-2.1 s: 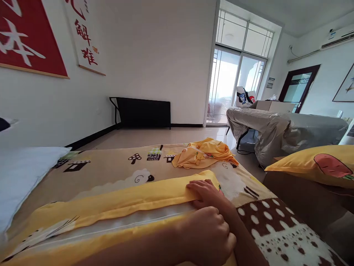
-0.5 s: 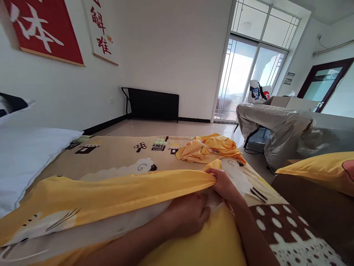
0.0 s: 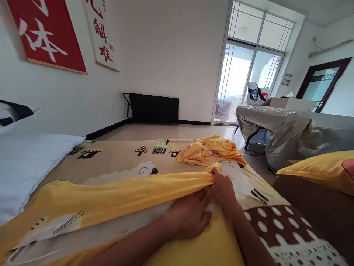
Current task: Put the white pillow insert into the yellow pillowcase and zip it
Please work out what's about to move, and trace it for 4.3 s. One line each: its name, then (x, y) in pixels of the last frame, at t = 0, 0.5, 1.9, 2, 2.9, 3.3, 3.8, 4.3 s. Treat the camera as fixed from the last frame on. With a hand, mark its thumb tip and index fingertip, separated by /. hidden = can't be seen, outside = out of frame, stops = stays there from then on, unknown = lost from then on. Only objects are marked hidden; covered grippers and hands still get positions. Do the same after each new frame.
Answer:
white pillow insert: (122, 225) (131, 220) (133, 212) (132, 213) (124, 221) (125, 225) (129, 222) hidden
left hand: (211, 214)/(212, 198) (213, 204)/(210, 194) (213, 207)/(215, 192) (213, 207)/(215, 193) (210, 188)/(213, 181) (201, 188)/(205, 182) (206, 182)/(209, 179) unknown
right hand: (216, 183)/(210, 177) (211, 184)/(208, 175) (218, 183)/(211, 177) (218, 183)/(211, 176) (217, 184)/(208, 170) (218, 184)/(209, 174) stops

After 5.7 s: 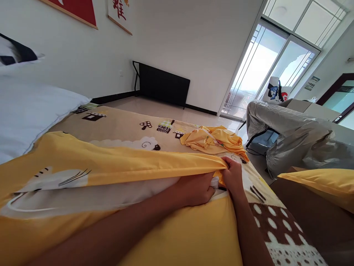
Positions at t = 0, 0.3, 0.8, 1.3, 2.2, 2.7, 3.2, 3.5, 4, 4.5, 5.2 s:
right hand: (222, 170)/(215, 163) (221, 170)/(215, 161) (220, 171)/(217, 163) (221, 173)/(217, 163) (222, 173)/(216, 162) (220, 175)/(210, 164) (219, 171)/(211, 162) (218, 172)/(209, 163) (219, 171)/(211, 168) (221, 174)/(213, 172) (220, 174)/(210, 167)

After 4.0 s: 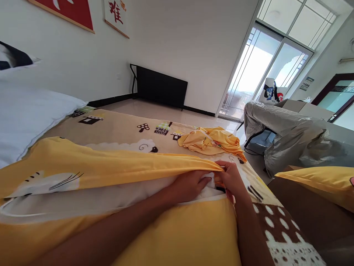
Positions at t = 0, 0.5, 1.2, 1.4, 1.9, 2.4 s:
left hand: (211, 179)/(216, 172) (210, 183)/(217, 178) (211, 177)/(216, 172) (212, 176)/(217, 171) (210, 173)/(211, 167) (205, 169)/(205, 162)

